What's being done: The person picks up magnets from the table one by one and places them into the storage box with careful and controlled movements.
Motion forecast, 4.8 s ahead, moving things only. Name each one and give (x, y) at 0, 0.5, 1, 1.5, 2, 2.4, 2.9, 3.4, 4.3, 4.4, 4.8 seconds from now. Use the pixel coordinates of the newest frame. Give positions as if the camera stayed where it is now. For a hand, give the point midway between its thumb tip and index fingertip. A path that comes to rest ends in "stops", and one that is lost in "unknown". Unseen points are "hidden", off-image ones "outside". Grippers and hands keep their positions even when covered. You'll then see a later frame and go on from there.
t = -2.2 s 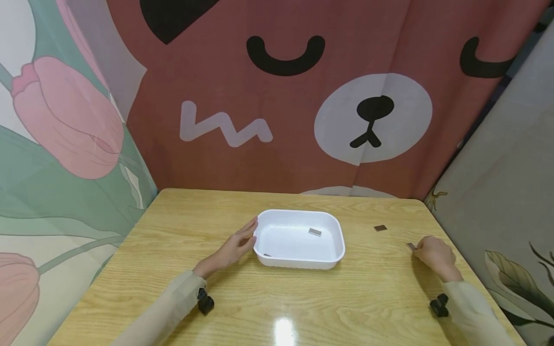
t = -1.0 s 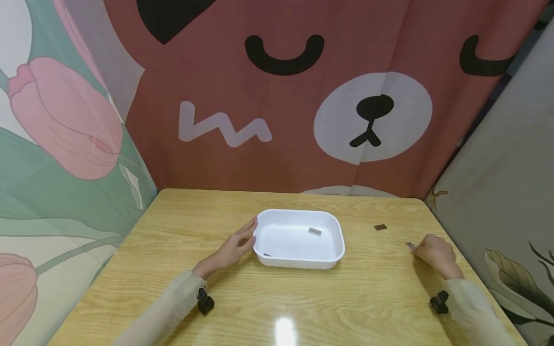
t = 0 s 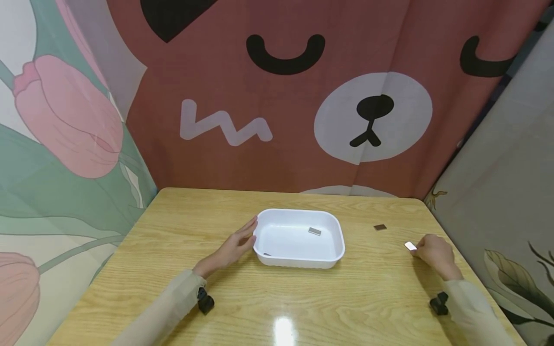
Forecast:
small rectangular silver magnet: (410, 246) (410, 246) (410, 246) (409, 247) (409, 247) (409, 248) (408, 247) (405, 246) (401, 243) stops
right hand: (419, 253) (418, 251) (418, 252) (419, 252) (419, 251) (419, 252) (417, 252) (414, 250) (411, 246) stops

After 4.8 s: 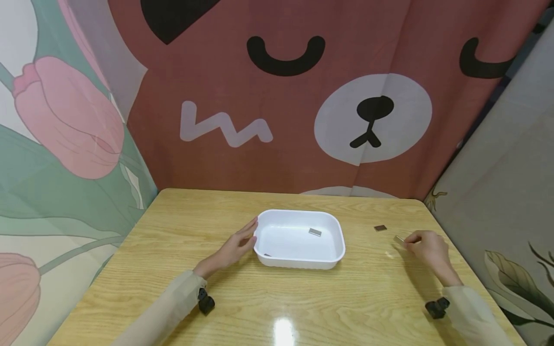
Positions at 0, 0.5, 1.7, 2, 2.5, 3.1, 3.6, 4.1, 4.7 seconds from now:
small rectangular silver magnet: (399, 241) (397, 240) (390, 234) (389, 234) (386, 233) (383, 232) (381, 230) (379, 229) (375, 227)
right hand: (408, 244) (406, 243) (398, 238) (396, 237) (394, 235) (392, 234) (390, 233) (387, 231) (383, 229)

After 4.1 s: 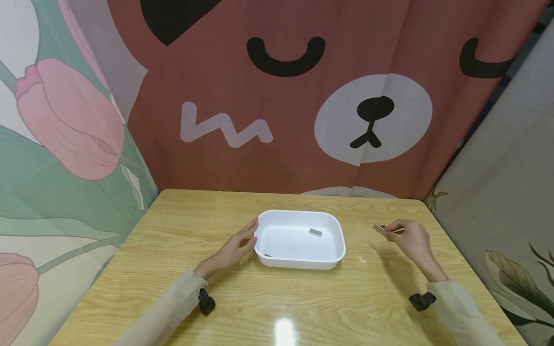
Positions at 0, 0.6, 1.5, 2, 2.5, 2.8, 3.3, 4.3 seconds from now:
small rectangular silver magnet: (379, 229) (375, 227) (368, 227) (364, 226) (358, 226) (356, 226) (352, 224) (338, 221)
right hand: (387, 231) (384, 230) (376, 228) (372, 228) (366, 227) (363, 227) (359, 226) (347, 223)

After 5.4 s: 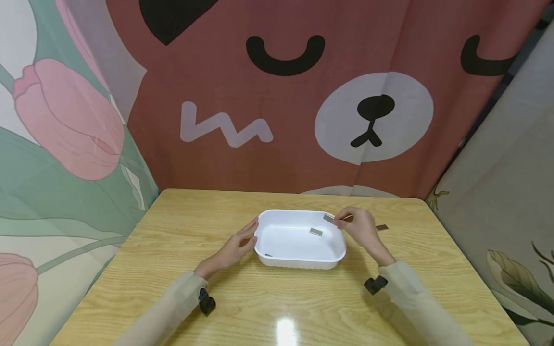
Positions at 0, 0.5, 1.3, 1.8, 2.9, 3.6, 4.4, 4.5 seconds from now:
small rectangular silver magnet: (329, 219) (326, 219) (319, 220) (313, 221) (298, 220) (290, 221) (284, 222) (283, 223)
right hand: (337, 221) (333, 221) (326, 222) (320, 222) (305, 222) (297, 222) (289, 221) (288, 222)

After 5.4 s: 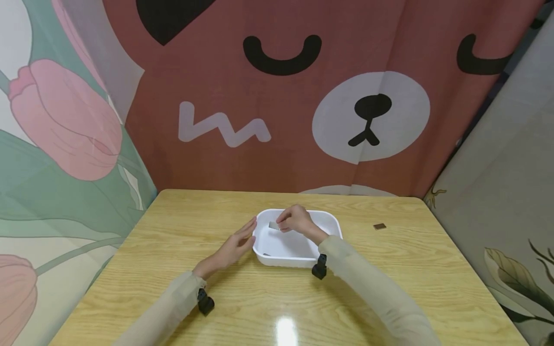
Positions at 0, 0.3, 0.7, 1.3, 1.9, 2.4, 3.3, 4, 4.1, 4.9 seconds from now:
right hand: (280, 224) (279, 226) (277, 227) (277, 229) (277, 229) (277, 229) (274, 236) stops

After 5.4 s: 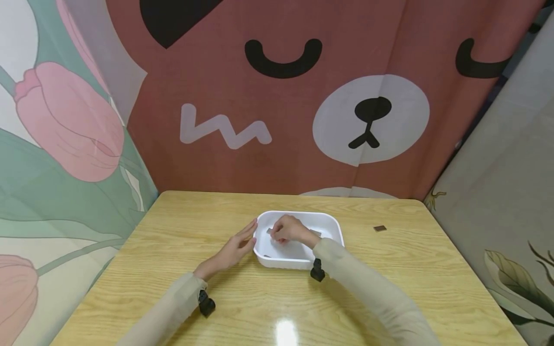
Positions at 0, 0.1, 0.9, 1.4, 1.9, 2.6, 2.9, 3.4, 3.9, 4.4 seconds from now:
right hand: (275, 238) (275, 238) (277, 235) (278, 236) (283, 236) (287, 236) (288, 236) (291, 236) (293, 235) (296, 234)

